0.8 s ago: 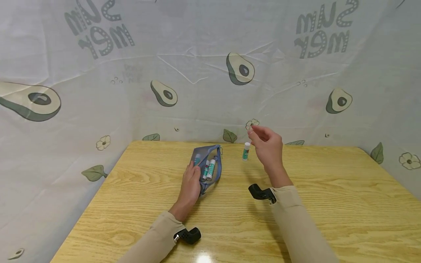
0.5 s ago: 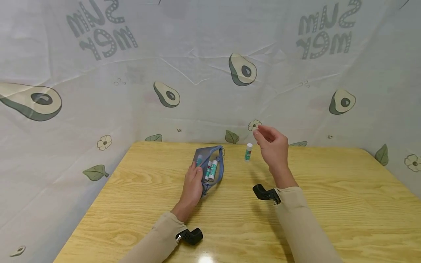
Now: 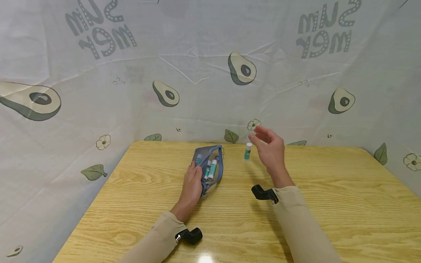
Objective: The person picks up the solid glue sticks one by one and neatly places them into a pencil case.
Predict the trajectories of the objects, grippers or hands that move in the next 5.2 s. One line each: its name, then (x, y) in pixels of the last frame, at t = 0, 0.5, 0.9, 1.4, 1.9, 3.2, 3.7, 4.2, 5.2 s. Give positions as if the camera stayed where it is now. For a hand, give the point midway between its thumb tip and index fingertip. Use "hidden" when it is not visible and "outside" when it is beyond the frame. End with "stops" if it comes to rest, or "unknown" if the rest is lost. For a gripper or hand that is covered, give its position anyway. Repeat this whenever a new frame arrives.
green and white glue stick: (248, 152) (248, 152) (247, 152) (248, 152) (247, 151) (248, 147) (246, 146) (244, 146) (236, 148)
right hand: (257, 131) (255, 136) (253, 143) (253, 145) (252, 146) (252, 139) (251, 138) (249, 139) (246, 143)

